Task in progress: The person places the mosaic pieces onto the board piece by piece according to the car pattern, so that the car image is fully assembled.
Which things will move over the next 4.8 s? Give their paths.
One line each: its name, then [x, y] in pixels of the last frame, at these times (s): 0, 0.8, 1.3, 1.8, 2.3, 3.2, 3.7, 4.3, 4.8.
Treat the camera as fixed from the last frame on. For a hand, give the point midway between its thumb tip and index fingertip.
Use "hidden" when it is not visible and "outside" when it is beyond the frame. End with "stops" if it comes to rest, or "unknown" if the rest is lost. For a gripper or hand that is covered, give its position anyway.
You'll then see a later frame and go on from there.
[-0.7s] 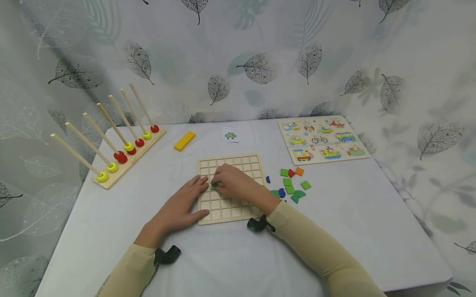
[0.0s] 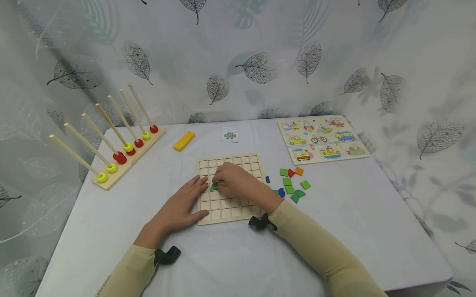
right hand: [217, 186] [230, 178] [245, 173] [264, 169] [279, 164] [286, 172] [284, 173] [283, 173] [282, 168]

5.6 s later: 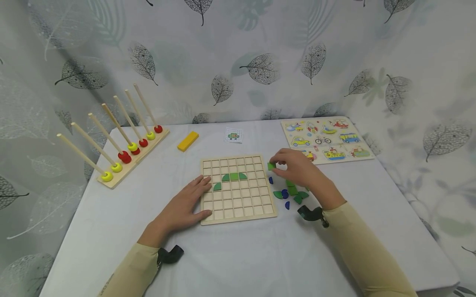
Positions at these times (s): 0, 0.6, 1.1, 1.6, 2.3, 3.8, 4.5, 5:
light green square mosaic piece: [271, 166] [260, 167] [250, 169] [242, 175] [231, 179] [225, 185] stops
right hand: [273, 169] [261, 170] [251, 171] [243, 177] [232, 180] [227, 187] [236, 177] [251, 174]

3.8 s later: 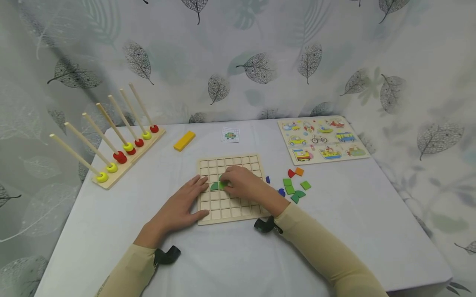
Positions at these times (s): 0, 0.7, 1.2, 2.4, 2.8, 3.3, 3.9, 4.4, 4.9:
right hand: [224, 187] [233, 177] [248, 173] [281, 166] [293, 164] [301, 167] [301, 171] stops

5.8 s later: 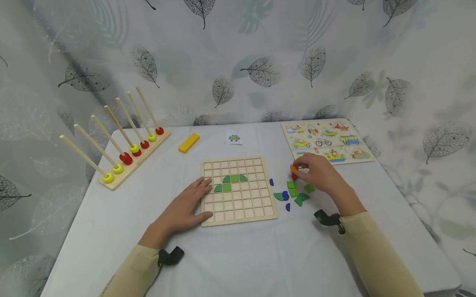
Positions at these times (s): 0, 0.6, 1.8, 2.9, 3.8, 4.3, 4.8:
orange square mosaic piece: [294, 168] [283, 167] [265, 170] [244, 177] [237, 184] stops
right hand: [296, 171] [285, 170] [267, 172] [245, 180] [238, 187] stops

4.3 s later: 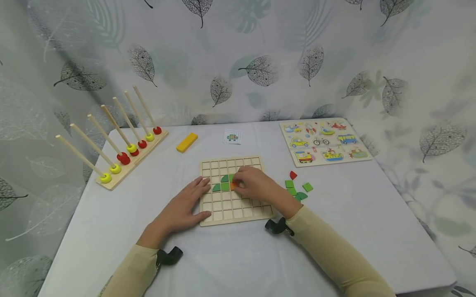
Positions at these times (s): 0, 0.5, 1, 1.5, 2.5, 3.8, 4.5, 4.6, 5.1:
right hand: [236, 188] [237, 188] [236, 187] [240, 181] [276, 166] [297, 177] stops

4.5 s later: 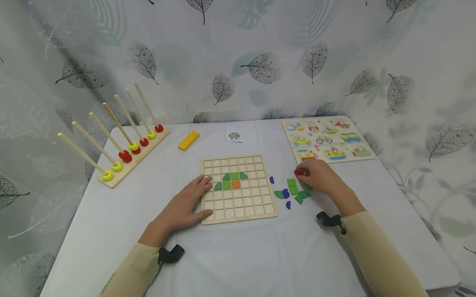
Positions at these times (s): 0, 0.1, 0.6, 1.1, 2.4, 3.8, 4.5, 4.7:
red quarter-circle mosaic piece: [298, 172] [298, 173] [297, 171] [287, 169] [259, 173] [246, 181] stops
right hand: [299, 176] [299, 176] [296, 175] [287, 172] [259, 177] [246, 186] stops

